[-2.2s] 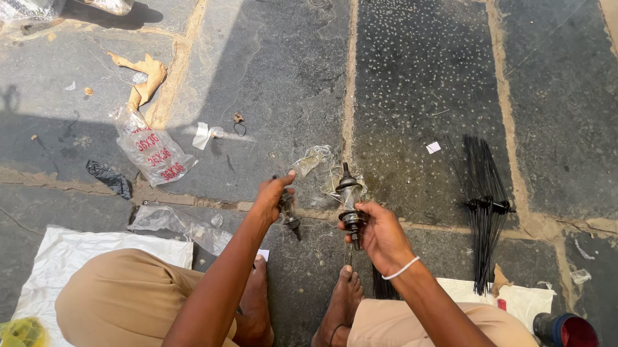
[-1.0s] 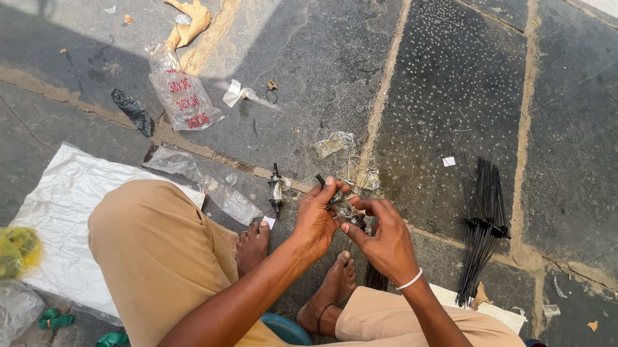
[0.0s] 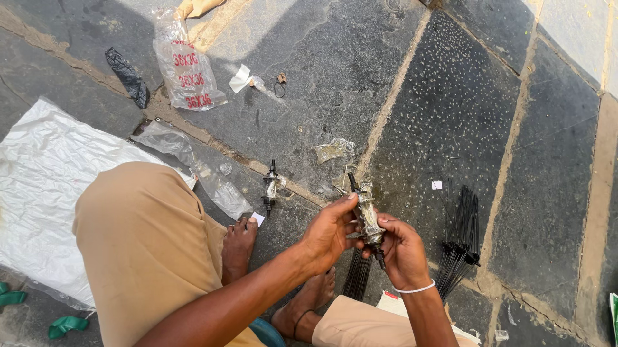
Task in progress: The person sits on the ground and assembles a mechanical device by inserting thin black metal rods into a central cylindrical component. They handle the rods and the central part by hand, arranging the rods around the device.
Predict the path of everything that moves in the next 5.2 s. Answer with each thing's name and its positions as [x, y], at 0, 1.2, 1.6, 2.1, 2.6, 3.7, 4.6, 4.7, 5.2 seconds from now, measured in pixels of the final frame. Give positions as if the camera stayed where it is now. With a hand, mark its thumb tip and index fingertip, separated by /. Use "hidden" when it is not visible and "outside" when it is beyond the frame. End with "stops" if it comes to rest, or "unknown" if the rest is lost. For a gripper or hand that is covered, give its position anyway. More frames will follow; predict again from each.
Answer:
large black bicycle hub: [367, 219] [353, 211] [353, 214] [359, 217] [352, 217] [355, 220] [334, 215] [348, 212] [337, 225]
clear plastic hub wrapper: [367, 217] [360, 216] [361, 220] [372, 222] [363, 222] [372, 227] [419, 212] [425, 212] [464, 237]
left hand: [353, 196]/[363, 205] [354, 199]/[357, 196] [358, 203]/[357, 197] [344, 196]/[363, 195] [339, 191]/[356, 193] [349, 229]/[356, 193] [343, 200]/[344, 193] [349, 224]/[352, 200] [335, 233]/[342, 204]
right hand: [385, 222]/[369, 218] [369, 227]/[376, 223] [370, 222]/[379, 216] [395, 214]/[389, 214] [378, 220]/[374, 221] [395, 222]/[386, 223] [485, 217]/[471, 212] [492, 216]/[473, 207] [506, 228]/[511, 232]

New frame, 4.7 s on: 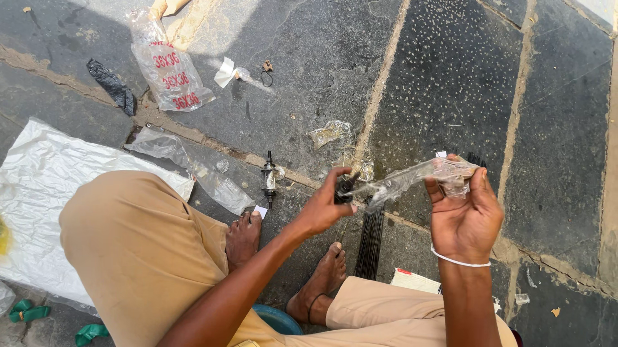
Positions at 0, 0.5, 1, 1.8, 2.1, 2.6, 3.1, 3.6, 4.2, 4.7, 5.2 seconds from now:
large black bicycle hub: [344, 189] [334, 203] [320, 171] [253, 90] [265, 87] [280, 79] [276, 78] [284, 83] [280, 77] [264, 73] [236, 72]
small black bicycle hub: [269, 179] [269, 179] [269, 179] [269, 179] [269, 179] [262, 175] [257, 171] [253, 168] [277, 177] [297, 185] [297, 185]
clear plastic hub wrapper: [417, 178] [459, 198] [324, 226] [324, 226] [304, 185] [263, 41] stops
small clear plastic hub wrapper: [272, 178] [272, 178] [272, 178] [272, 178] [272, 178] hidden hidden hidden hidden [283, 167] hidden
long clear plastic bag: [190, 167] [190, 167] [190, 167] [190, 167] [190, 167] [190, 167] [190, 167] [190, 167] [190, 167] [190, 167] [210, 156]
left hand: [345, 201]/[347, 176] [334, 211]/[338, 182] [325, 164]/[315, 151] [228, 15]/[248, 37] [230, 13]/[259, 33] [245, 19]/[274, 36] [242, 22]/[266, 37] [263, 21]/[270, 41] [253, 18]/[263, 35] [233, 8]/[248, 27] outside/[211, 19]
right hand: [485, 173]/[465, 166] [502, 183]/[506, 187] [350, 200]/[358, 185] [339, 212]/[352, 208] [319, 178]/[320, 176] [271, 196]/[283, 192] [280, 196]/[283, 198] [253, 204]/[253, 204] [264, 198]/[265, 198] [289, 168]/[293, 163] [357, 167]/[361, 175]

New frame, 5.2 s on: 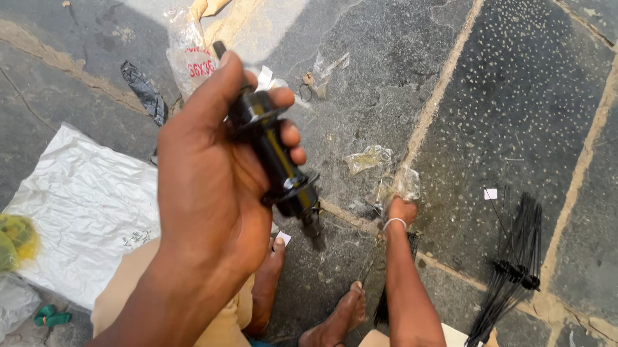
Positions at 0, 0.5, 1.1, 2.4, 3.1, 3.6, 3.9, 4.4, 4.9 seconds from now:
large black bicycle hub: [274, 152] [255, 102] [265, 131] [413, 175] [433, 195] [430, 210] [432, 213] [427, 212] [431, 218]
long clear plastic bag: [229, 173] [261, 167] hidden [159, 90] stops
bunch of black spokes: hidden hidden hidden [407, 268] [425, 240] outside outside outside outside
left hand: [220, 65]/[249, 81] [232, 65]/[253, 78] [256, 91]/[276, 99] [432, 156]/[431, 144] [458, 202]/[458, 188] [455, 222]/[453, 206] [454, 223]/[449, 208] [449, 221]/[445, 207] [457, 229]/[453, 214]
right hand: [399, 191]/[402, 199] [275, 214]/[264, 209] [286, 208]/[283, 190] [419, 262]/[424, 262] [424, 231]/[424, 237] outside [610, 255]/outside outside [589, 261]/[609, 267]

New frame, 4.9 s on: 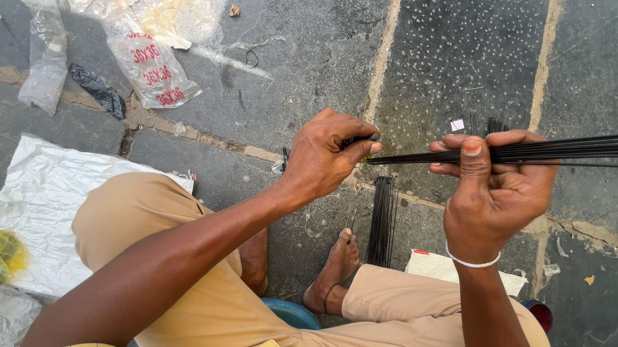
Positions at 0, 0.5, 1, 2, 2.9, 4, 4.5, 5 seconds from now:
large black bicycle hub: [355, 145] [375, 151] [359, 145] [359, 137] [359, 140] [364, 142] [364, 147] [374, 160]
bunch of black spokes: [502, 153] [428, 124] [514, 152] [510, 148] [468, 140] [524, 158] [521, 163] [490, 135]
left hand: [378, 148]/[375, 136] [390, 160]/[387, 146] [380, 150]/[379, 137] [375, 142]/[375, 130] [376, 144]/[377, 133] [383, 150]/[380, 137] [386, 156]/[383, 142] [384, 168]/[386, 156]
right hand: [473, 137]/[492, 138] [423, 158]/[428, 150] [489, 131]/[507, 136] [472, 131]/[490, 127] [441, 139]/[445, 133] [498, 134]/[513, 135] [479, 140]/[501, 139] [434, 132]/[439, 124]

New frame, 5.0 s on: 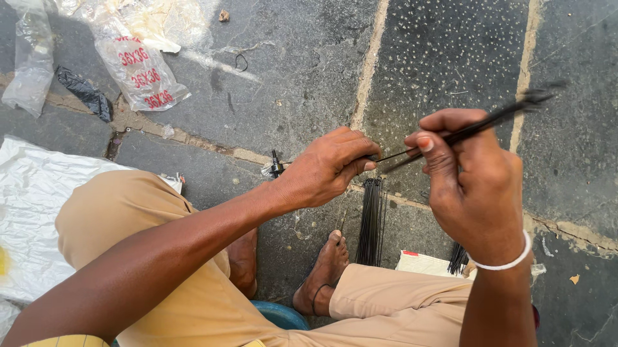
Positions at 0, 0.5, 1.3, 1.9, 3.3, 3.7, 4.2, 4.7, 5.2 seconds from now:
large black bicycle hub: [365, 159] [358, 143] [357, 141] [357, 143] [342, 137] [348, 145] [349, 149] [354, 152] [358, 150]
bunch of black spokes: [468, 130] [516, 153] [446, 132] [494, 154] [494, 147] [498, 161] [485, 157] [494, 162] [502, 166]
left hand: [375, 167]/[376, 156] [370, 150]/[368, 140] [369, 148]/[373, 136] [369, 149]/[370, 139] [365, 139]/[361, 137] [371, 152]/[367, 139] [374, 159]/[371, 146] [365, 160]/[367, 144] [367, 156]/[372, 141]
right hand: [418, 128]/[423, 121] [495, 127]/[512, 128] [429, 152]/[434, 144] [462, 133]/[482, 137] [452, 134]/[461, 134] [482, 142]/[500, 145] [431, 137]/[451, 133] [426, 138]/[429, 134] [480, 147]/[503, 155]

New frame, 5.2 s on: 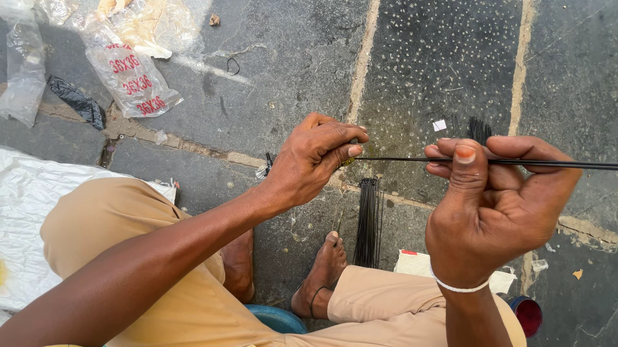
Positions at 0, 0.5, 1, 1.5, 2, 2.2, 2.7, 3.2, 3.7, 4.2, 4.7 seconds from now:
large black bicycle hub: [350, 149] [351, 150] [349, 150] [350, 146] [352, 137] [353, 138] [354, 139] [339, 120] [324, 106] [323, 104] [324, 112]
bunch of black spokes: [492, 162] [460, 156] [443, 156] [478, 183] [468, 191] [466, 193] [457, 186] hidden hidden hidden hidden
small bunch of black spokes: hidden hidden hidden hidden hidden hidden hidden hidden [374, 222] [410, 210] [474, 165]
left hand: [359, 155]/[364, 140] [363, 159]/[367, 142] [361, 159]/[365, 142] [361, 150]/[366, 136] [367, 140]/[372, 124] [367, 139]/[372, 123] [367, 144]/[371, 126] [355, 122]/[354, 113] [350, 105]/[347, 97] [345, 104]/[342, 99] [352, 111]/[351, 104]
right hand: [470, 144]/[493, 151] [417, 139]/[443, 137] [400, 138]/[420, 135] [480, 163]/[496, 165] [449, 176]/[466, 177] [448, 176]/[464, 176] [423, 174]/[440, 167] [396, 194]/[400, 197] [377, 214]/[383, 214] [409, 194]/[413, 202] [466, 141]/[493, 143]

